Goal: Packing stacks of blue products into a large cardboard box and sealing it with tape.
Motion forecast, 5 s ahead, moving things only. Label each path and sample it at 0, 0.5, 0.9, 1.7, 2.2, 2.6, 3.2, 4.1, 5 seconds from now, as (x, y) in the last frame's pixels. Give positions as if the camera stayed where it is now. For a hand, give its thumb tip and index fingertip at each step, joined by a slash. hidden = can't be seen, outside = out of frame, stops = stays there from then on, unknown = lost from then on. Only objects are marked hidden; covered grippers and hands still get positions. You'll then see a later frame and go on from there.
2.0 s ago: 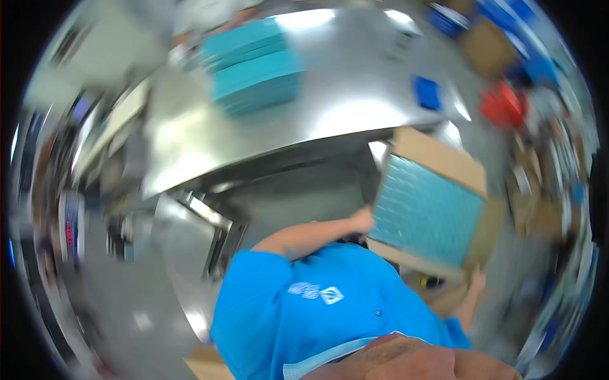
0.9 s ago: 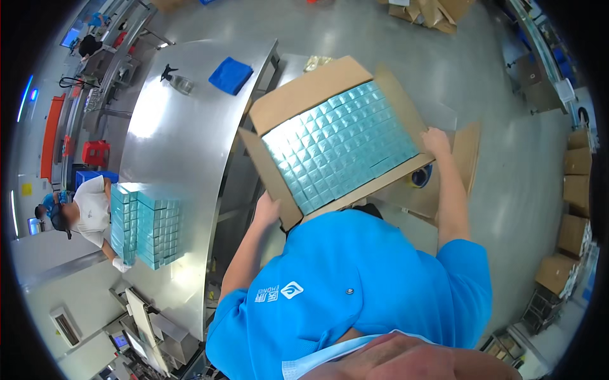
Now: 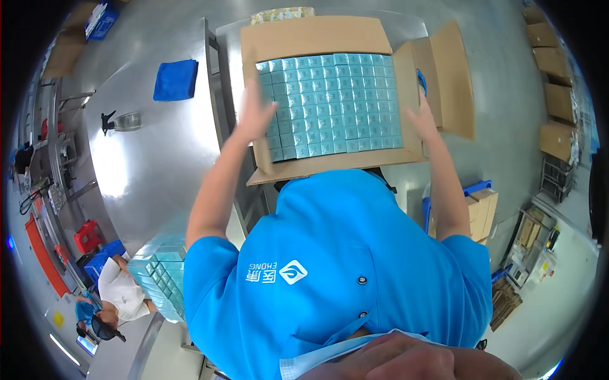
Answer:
large cardboard box of blue products: (329, 104) (322, 95) (321, 79) (324, 76) (325, 99) (321, 102) (322, 93) (304, 89) (292, 94)
left hand: (276, 106)/(255, 80) (310, 122)/(302, 95) (307, 125)/(305, 115) (311, 118)/(302, 94) (305, 113)/(297, 93) (309, 118)/(301, 101) (316, 106)/(296, 82) (264, 90)/(253, 99) (304, 101)/(278, 87)
right hand: (403, 109)/(420, 92) (343, 121)/(359, 91) (356, 126)/(354, 111) (396, 17)/(388, 24) (327, 62)/(329, 50) (308, 60)/(315, 53) (391, 64)/(394, 70) (353, 35)/(360, 37) (330, 47)/(337, 43)

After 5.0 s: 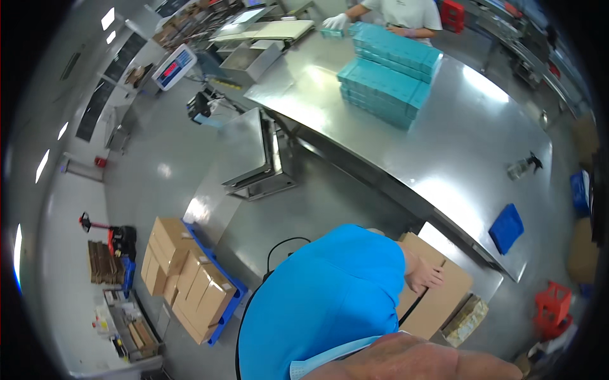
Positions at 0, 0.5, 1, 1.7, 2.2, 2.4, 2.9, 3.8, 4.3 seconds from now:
large cardboard box of blue products: (425, 290) (397, 306) (397, 302) (395, 307) (399, 300) (401, 300) stops
blue tape dispenser with tape roll: hidden hidden (338, 349) outside (450, 323) (482, 324) (473, 294) (412, 311) (404, 306)
left hand: (415, 294)/(440, 288) (411, 289)/(425, 289) (412, 273)/(427, 279) (404, 279)/(421, 283) (403, 279)/(420, 282) (403, 283)/(420, 286) (405, 286)/(419, 287) (411, 289)/(422, 288) (413, 291)/(421, 291)
right hand: (427, 339)/(423, 344) (400, 361)/(397, 368) (339, 350)/(328, 351) outside (446, 330)/(461, 327) (475, 319)/(484, 320) (468, 298)/(478, 296) (395, 318)/(420, 316) (390, 314)/(410, 308)

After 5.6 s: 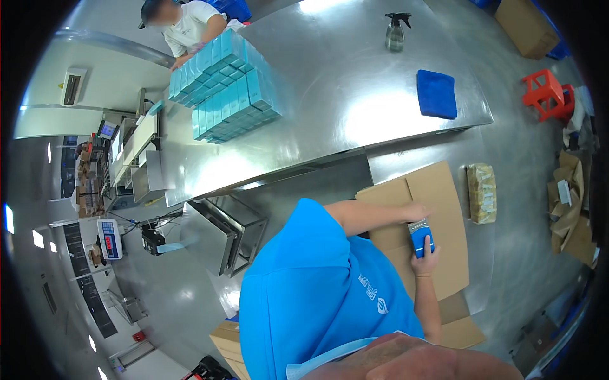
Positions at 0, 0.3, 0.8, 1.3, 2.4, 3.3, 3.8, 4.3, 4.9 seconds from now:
large cardboard box of blue products: (419, 235) (419, 235) (419, 235) (422, 226) (422, 223) (413, 230) (422, 237) (422, 229) (414, 248)
blue tape dispenser with tape roll: (421, 238) (415, 235) (412, 197) (409, 193) (406, 194) (421, 310) (451, 292) (461, 273) (457, 260)
left hand: (435, 211)/(427, 218) (419, 212)/(421, 211) (411, 153)/(396, 153) (409, 172)/(402, 176) (385, 197)/(411, 179) (410, 300)/(423, 295) (410, 215)/(409, 193) (387, 202)/(368, 184) (371, 252)/(364, 247)
right hand: (418, 253)/(428, 233) (413, 251)/(421, 232) (411, 218)/(415, 191) (412, 215)/(417, 186) (408, 213)/(408, 187) (421, 325)/(425, 313) (445, 295)/(443, 291) (450, 272)/(448, 266) (458, 272)/(463, 263)

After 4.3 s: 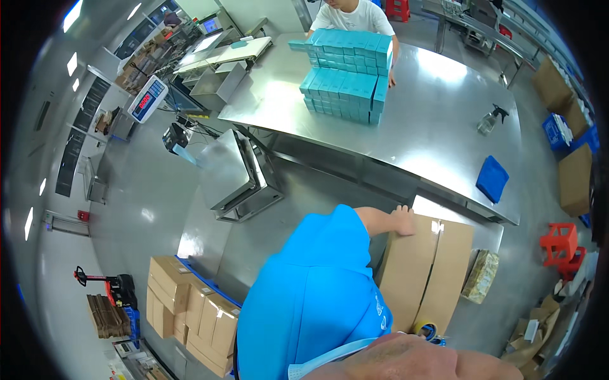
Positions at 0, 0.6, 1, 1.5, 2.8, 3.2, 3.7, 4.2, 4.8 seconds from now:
large cardboard box of blue products: (430, 271) (412, 286) (417, 295) (420, 291) (413, 296) (414, 297) (415, 298) (416, 292) (412, 295)
blue tape dispenser with tape roll: (431, 334) (437, 318) (381, 294) (374, 283) (332, 281) (324, 306) (361, 350) (423, 355) (367, 352)
left hand: (415, 234)/(408, 213) (375, 269)/(370, 262) (407, 258)/(398, 258) (398, 290)/(385, 286) (440, 240)/(441, 232) (426, 260)/(441, 248) (439, 236)/(441, 220) (368, 262)/(366, 254) (390, 225)/(384, 227)
right hand: (423, 328)/(422, 323) (434, 328)/(439, 325) (368, 298)/(393, 298) (352, 286)/(379, 287) (315, 281)/(337, 284) (314, 303)/(329, 315) (355, 351)/(354, 349) (417, 361)/(417, 359) (363, 351)/(367, 354)

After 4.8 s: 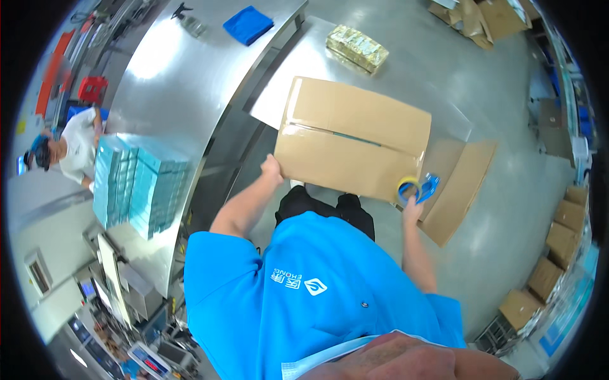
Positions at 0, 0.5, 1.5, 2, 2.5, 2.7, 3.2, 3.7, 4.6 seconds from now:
large cardboard box of blue products: (354, 138) (349, 133) (334, 137) (334, 137) (334, 137) (334, 137) (334, 137) (326, 123) (348, 129)
blue tape dispenser with tape roll: (418, 190) (379, 193) (360, 203) (324, 231) (349, 236) (371, 238) (358, 225) (398, 206) (430, 163)
left hand: (274, 149)/(278, 154) (291, 133)/(298, 139) (251, 148)/(260, 147) (316, 183)/(320, 195) (282, 153)/(276, 158) (257, 136)/(251, 143) (264, 141)/(259, 148) (262, 140)/(259, 143) (279, 141)/(263, 145)
right hand: (415, 196)/(421, 190) (380, 204)/(389, 190) (365, 207)/(375, 190) (347, 236)/(334, 221) (365, 243)/(354, 227) (381, 248)/(372, 230) (368, 239)/(359, 218) (399, 210)/(400, 208) (419, 111)/(433, 97)

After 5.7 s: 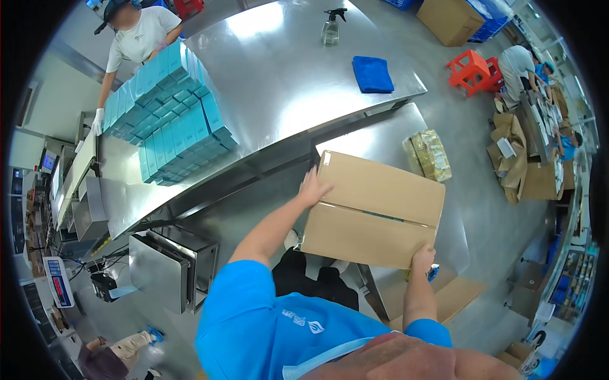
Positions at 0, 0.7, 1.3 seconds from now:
left hand: (331, 185)/(312, 165) (303, 232)/(299, 231) (307, 220)/(312, 223)
right hand: (430, 242)/(430, 248) (419, 245)/(426, 245) (427, 214)/(438, 212)

